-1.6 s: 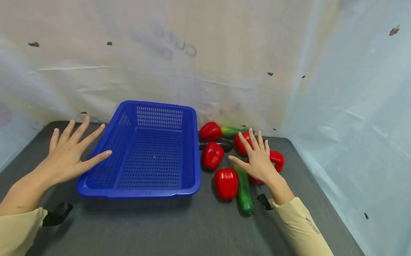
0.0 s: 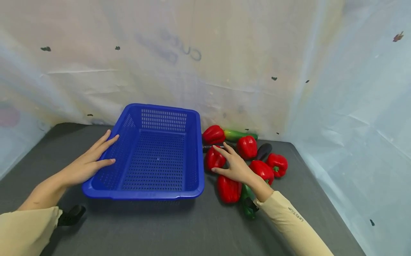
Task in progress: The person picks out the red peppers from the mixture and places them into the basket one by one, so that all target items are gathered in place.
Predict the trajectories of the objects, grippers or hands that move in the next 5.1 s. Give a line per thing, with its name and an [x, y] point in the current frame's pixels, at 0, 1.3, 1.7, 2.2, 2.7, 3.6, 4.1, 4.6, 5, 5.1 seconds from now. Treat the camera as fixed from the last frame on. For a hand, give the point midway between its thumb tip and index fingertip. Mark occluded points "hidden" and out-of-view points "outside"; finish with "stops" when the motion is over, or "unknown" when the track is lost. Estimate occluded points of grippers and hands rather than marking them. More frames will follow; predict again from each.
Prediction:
red bell pepper: [215, 159] [215, 157] [217, 152] [216, 146] [215, 140] [213, 130] [204, 127] [190, 125] [182, 123] hidden
right hand: [210, 158] [208, 158] [209, 153] [211, 149] [211, 144] [206, 133] [197, 128] [182, 127] [175, 125] unknown

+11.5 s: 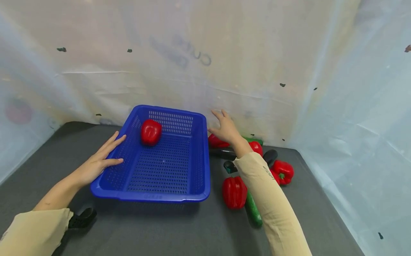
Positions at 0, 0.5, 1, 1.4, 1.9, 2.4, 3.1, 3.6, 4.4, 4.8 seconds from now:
red bell pepper: [217, 142] [217, 142] [217, 142] [217, 142] [218, 137] [218, 137] [217, 134] [218, 130] [217, 124] [218, 118]
right hand: [206, 120] [210, 126] [209, 131] [208, 134] [209, 135] [210, 136] [210, 133] [210, 130] [209, 125] [209, 120]

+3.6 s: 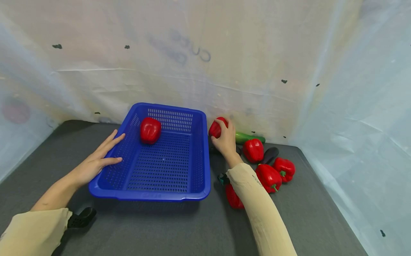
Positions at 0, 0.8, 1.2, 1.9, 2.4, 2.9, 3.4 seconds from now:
red bell pepper: [218, 128] [217, 122] [218, 116] [213, 108] [207, 105] [197, 104] hidden
right hand: [210, 128] [209, 123] [209, 118] [205, 111] [198, 107] [189, 105] unknown

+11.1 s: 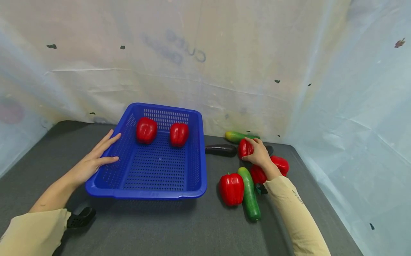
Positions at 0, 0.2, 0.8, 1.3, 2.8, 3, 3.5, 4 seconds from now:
red bell pepper: [247, 149] [247, 148] [249, 143] [247, 139] [229, 131] [225, 130] [215, 125] hidden
right hand: [241, 148] [241, 148] [242, 143] [240, 139] [222, 130] [218, 129] [209, 126] unknown

